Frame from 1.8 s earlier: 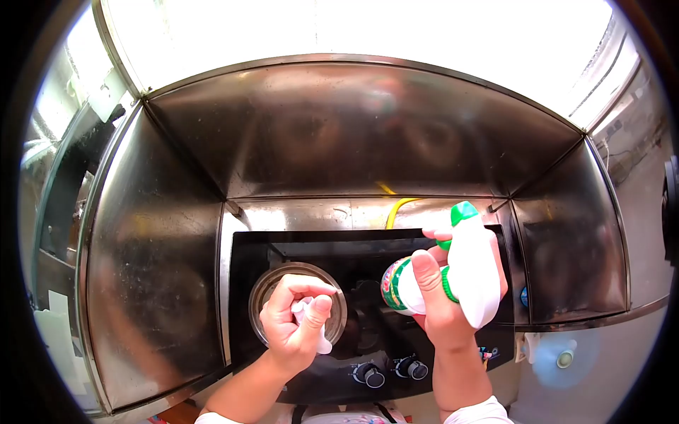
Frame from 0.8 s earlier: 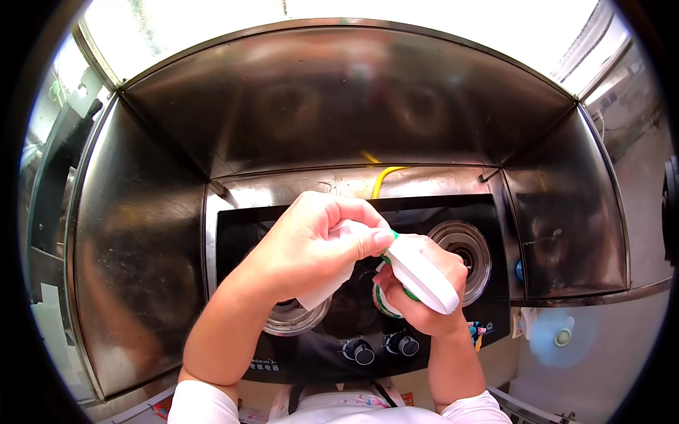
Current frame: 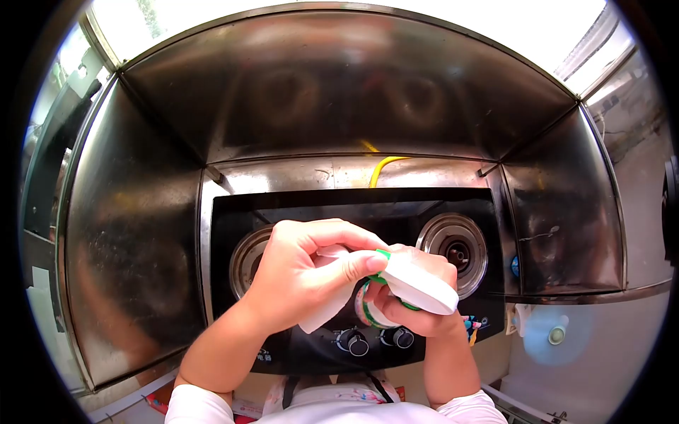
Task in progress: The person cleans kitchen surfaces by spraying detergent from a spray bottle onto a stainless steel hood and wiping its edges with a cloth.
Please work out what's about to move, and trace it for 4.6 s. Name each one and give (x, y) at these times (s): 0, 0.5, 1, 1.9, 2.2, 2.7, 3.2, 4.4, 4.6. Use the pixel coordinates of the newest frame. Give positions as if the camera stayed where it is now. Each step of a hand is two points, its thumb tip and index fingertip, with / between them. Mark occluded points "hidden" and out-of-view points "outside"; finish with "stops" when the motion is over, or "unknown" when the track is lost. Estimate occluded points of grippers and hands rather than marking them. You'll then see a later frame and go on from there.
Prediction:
white spray bottle with green nozzle: (400, 288) (392, 312) (385, 333) (412, 243) (399, 269) (411, 265) (409, 287) (409, 201) (371, 224)
white cleaning wipe: (328, 289) (350, 307) (343, 293) (296, 270) (334, 244) (357, 244) hidden (329, 288) (335, 314)
left hand: (381, 268)/(382, 247) (393, 289)/(402, 260) (380, 293)/(384, 257) (297, 224)/(308, 230) (383, 239)/(391, 197) (400, 246)/(403, 213) (380, 254)/(389, 237) (369, 290)/(341, 216) (367, 294)/(351, 234)
right hand: (385, 303)/(376, 271) (398, 330)/(377, 283) (420, 340)/(397, 315) (398, 228)/(402, 191) (422, 280)/(396, 235) (395, 287)/(383, 238) (405, 309)/(381, 264) (379, 187)/(389, 148) (325, 216)/(352, 159)

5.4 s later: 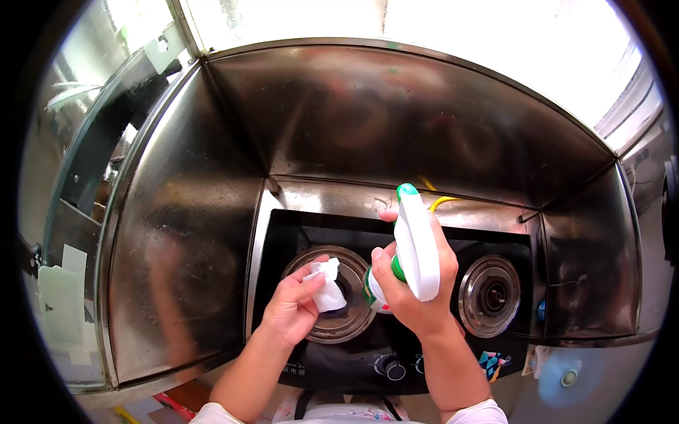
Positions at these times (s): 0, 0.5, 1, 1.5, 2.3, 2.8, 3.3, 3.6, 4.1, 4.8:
white spray bottle with green nozzle: (405, 260) (381, 268) (432, 277) (460, 286) (485, 287) (553, 264) (582, 262) (591, 252) (571, 265) (555, 268)
white cleaning wipe: (327, 285) (338, 282) (388, 252) (438, 239) (460, 265) (480, 251) (527, 242) (535, 241) (521, 254) (518, 249)
left hand: (321, 278)/(325, 259) (337, 283)/(335, 260) (409, 213)/(416, 229) (474, 248)/(449, 253) (490, 237)/(483, 237) (490, 253)/(474, 227) (532, 248)/(524, 229) (539, 238)/(533, 229) (525, 252)/(521, 248) (520, 249)/(516, 236)
right hand: (380, 255)/(391, 222) (369, 264)/(368, 235) (421, 267)/(431, 238) (445, 276)/(462, 250) (465, 280)/(486, 251) (542, 256)/(555, 237) (572, 258)/(584, 239) (585, 247)/(594, 234) (566, 262)/(573, 247) (550, 265)/(556, 248)

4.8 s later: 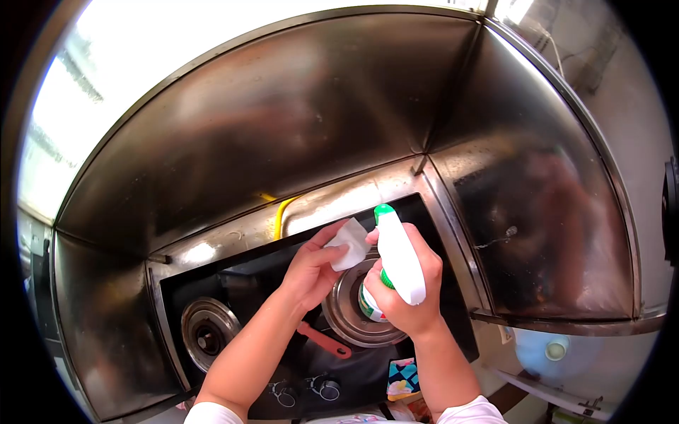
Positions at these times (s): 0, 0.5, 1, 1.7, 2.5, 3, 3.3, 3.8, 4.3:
white spray bottle with green nozzle: (392, 269) (329, 288) (257, 296) (187, 311) (159, 308) (227, 306) (280, 305) (345, 309) (438, 271)
white cleaning wipe: (349, 244) (313, 278) (255, 283) (213, 309) (172, 320) (214, 305) (240, 303) (290, 305) (364, 274)
left hand: (345, 247)/(348, 224) (309, 278)/(319, 270) (248, 288)/(256, 278) (212, 317)/(219, 306) (172, 321)/(175, 311) (204, 311)/(214, 299) (228, 309)/(239, 296) (274, 311)/(288, 299) (348, 279)/(360, 267)
right hand: (381, 265)/(379, 237) (319, 288)/(310, 262) (251, 294)/(236, 268) (186, 315)/(176, 296) (163, 311)/(154, 296) (223, 304)/(223, 290) (274, 295)/(278, 279) (335, 300)/(343, 279) (428, 261)/(442, 243)

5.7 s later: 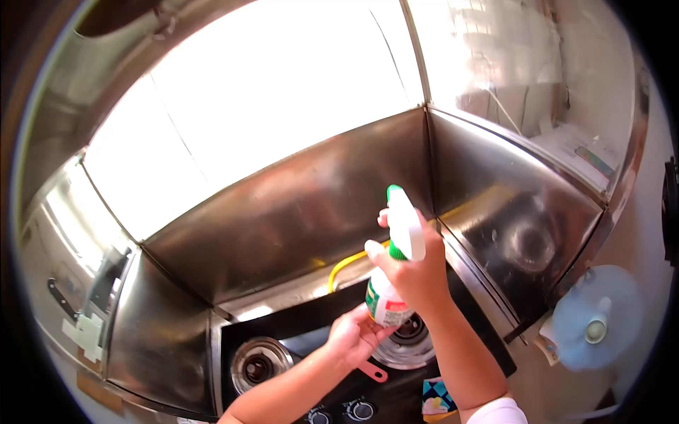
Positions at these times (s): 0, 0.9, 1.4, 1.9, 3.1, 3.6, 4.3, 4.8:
white spray bottle with green nozzle: (396, 260) (391, 229) (334, 232) (225, 232) (160, 301) (138, 345) (125, 396) outside
white cleaning wipe: (373, 326) hidden hidden (220, 259) (153, 303) (151, 385) (168, 411) outside
left hand: (369, 302)/(386, 300) (364, 277)/(377, 277) (325, 277)/(342, 271) (211, 264)/(225, 255) (151, 308)/(157, 298) (147, 392)/(154, 383) (163, 416)/(170, 408) outside
right hand: (375, 244)/(391, 217) (390, 220)/(394, 179) (310, 217)/(303, 178) (189, 207)/(191, 193) (144, 296)/(139, 280) (126, 340)/(116, 315) (134, 401)/(121, 386) outside

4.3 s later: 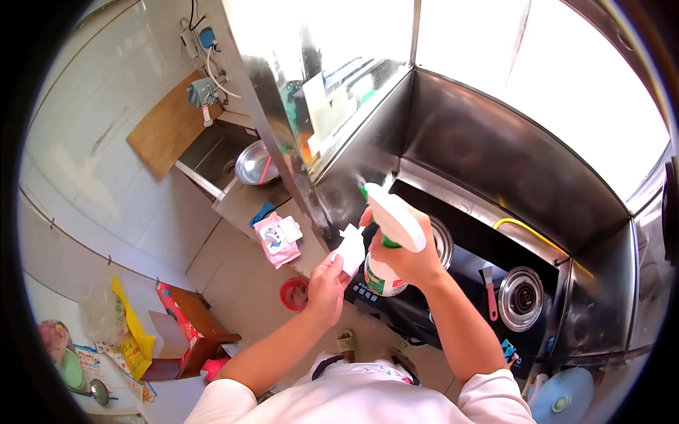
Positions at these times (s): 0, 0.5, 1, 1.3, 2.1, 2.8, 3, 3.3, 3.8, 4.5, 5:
white spray bottle with green nozzle: (389, 244) (375, 312) (395, 277) (420, 208) (395, 296) (292, 253) (294, 237) (296, 228) (303, 230) stops
white cleaning wipe: (349, 250) (337, 299) (365, 266) (378, 212) (352, 297) (283, 264) (286, 254) (277, 245) (270, 288) (359, 308) (364, 303)
pink pack of wet wipes: (278, 240) (278, 240) (278, 240) (278, 240) (278, 240) (272, 239) (277, 237) (270, 227) stops
left hand: (339, 254)/(350, 246) (328, 299)/(336, 294) (356, 265)/(362, 261) (372, 210)/(375, 207) (341, 299)/(348, 293) (277, 261)/(285, 257) (277, 251)/(285, 249) (269, 241)/(277, 240) (265, 284)/(273, 283) (347, 294)/(348, 297) (349, 286)/(349, 288)
right hand: (375, 246)/(368, 220) (364, 311)/(359, 290) (386, 271)/(387, 256) (413, 193)/(414, 180) (384, 298)/(379, 272) (278, 256)/(288, 234) (282, 234)/(296, 215) (285, 228)/(302, 209) (277, 282)/(278, 278) (367, 311)/(369, 308) (371, 309)/(373, 302)

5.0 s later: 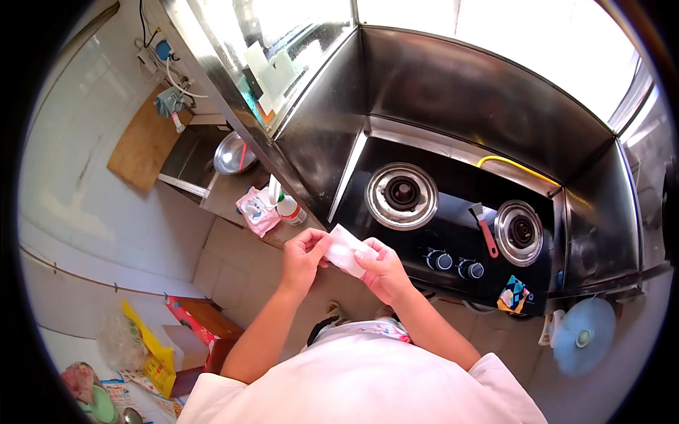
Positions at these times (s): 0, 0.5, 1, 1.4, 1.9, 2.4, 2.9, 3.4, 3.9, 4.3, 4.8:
white cleaning wipe: (349, 251) (339, 210) (319, 127) (293, 113) (315, 134) (313, 145) (302, 140) (277, 132) (287, 120) (278, 129) (273, 138)
left hand: (330, 236)/(332, 239) (292, 219)/(294, 205) (276, 189)/(269, 180) (273, 186)/(252, 163) (279, 191)/(256, 159) (278, 195)/(271, 190) (271, 196)/(264, 184) (282, 196)/(256, 159) (276, 189)/(250, 154) (278, 194)/(254, 156) (265, 192)/(249, 157)
right hand: (356, 255)/(358, 249) (341, 212)/(341, 206) (326, 129)/(324, 115) (292, 111)/(292, 99) (322, 119)/(319, 121) (320, 132)/(319, 132) (305, 137)/(307, 124) (287, 127)/(281, 119) (286, 118)/(285, 103) (281, 143)/(271, 128) (271, 155)/(272, 135)

